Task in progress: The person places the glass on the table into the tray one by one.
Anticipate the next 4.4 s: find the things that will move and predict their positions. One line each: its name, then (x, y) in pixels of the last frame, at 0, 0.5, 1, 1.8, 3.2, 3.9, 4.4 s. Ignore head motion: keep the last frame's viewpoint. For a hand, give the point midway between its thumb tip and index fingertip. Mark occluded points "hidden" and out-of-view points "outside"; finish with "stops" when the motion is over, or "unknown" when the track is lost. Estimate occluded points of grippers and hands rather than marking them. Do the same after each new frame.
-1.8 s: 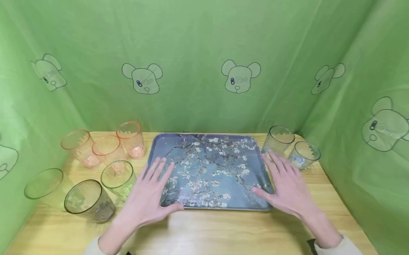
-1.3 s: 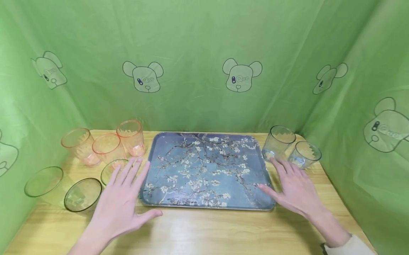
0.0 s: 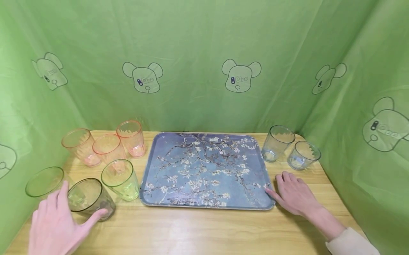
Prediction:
dark gray glass: (92, 200) (91, 201) (90, 201) (89, 205) (125, 219) (152, 215) (166, 201)
left hand: (100, 194) (95, 198) (98, 200) (102, 203) (142, 213) (167, 206) (178, 195)

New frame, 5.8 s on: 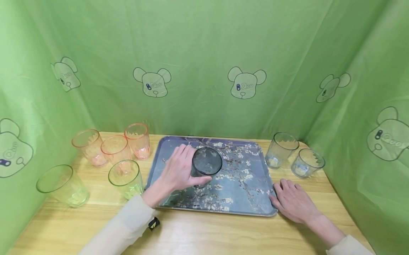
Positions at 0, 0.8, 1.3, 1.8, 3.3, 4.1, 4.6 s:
dark gray glass: (206, 166) (215, 155) (221, 148) (226, 147) (236, 139) stops
left hand: (213, 164) (223, 151) (228, 144) (234, 142) (244, 134) (249, 133) (239, 139)

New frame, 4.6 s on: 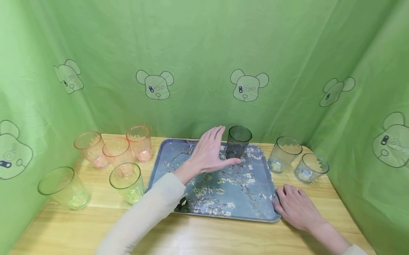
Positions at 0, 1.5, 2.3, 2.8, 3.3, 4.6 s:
left hand: (242, 142) (193, 152) (149, 167) (134, 175) (134, 178) (137, 181)

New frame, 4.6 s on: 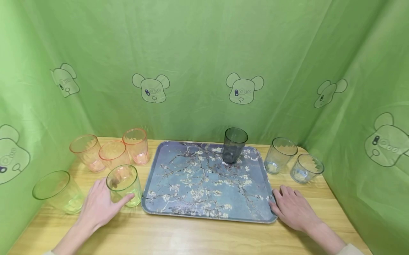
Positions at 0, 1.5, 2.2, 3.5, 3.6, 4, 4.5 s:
green glass: (125, 186) (126, 184) (137, 179) (180, 180) (184, 180) (195, 181) (209, 180)
left hand: (133, 184) (137, 181) (147, 178) (189, 181) (191, 180) (203, 180) (216, 177)

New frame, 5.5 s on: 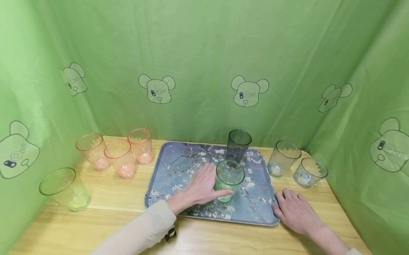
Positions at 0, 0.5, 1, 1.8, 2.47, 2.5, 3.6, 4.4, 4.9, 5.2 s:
left hand: (235, 180) (238, 182) (239, 184) (241, 182) (238, 178) (237, 178) (202, 173) (162, 164) (133, 155) (128, 155)

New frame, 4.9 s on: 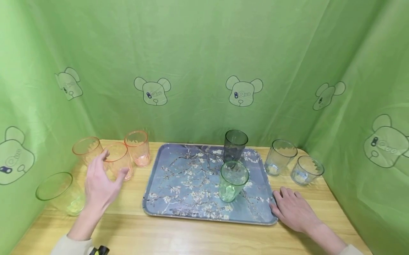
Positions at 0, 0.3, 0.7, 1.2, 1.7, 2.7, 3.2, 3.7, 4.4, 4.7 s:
pink glass: (119, 161) (119, 161) (119, 161) (118, 161) (119, 160) (118, 161) (118, 163) (118, 165) (129, 167) (136, 167)
left hand: (130, 158) (125, 157) (122, 156) (125, 158) (128, 160) (128, 162) (128, 163) (129, 166) (139, 169) (146, 169)

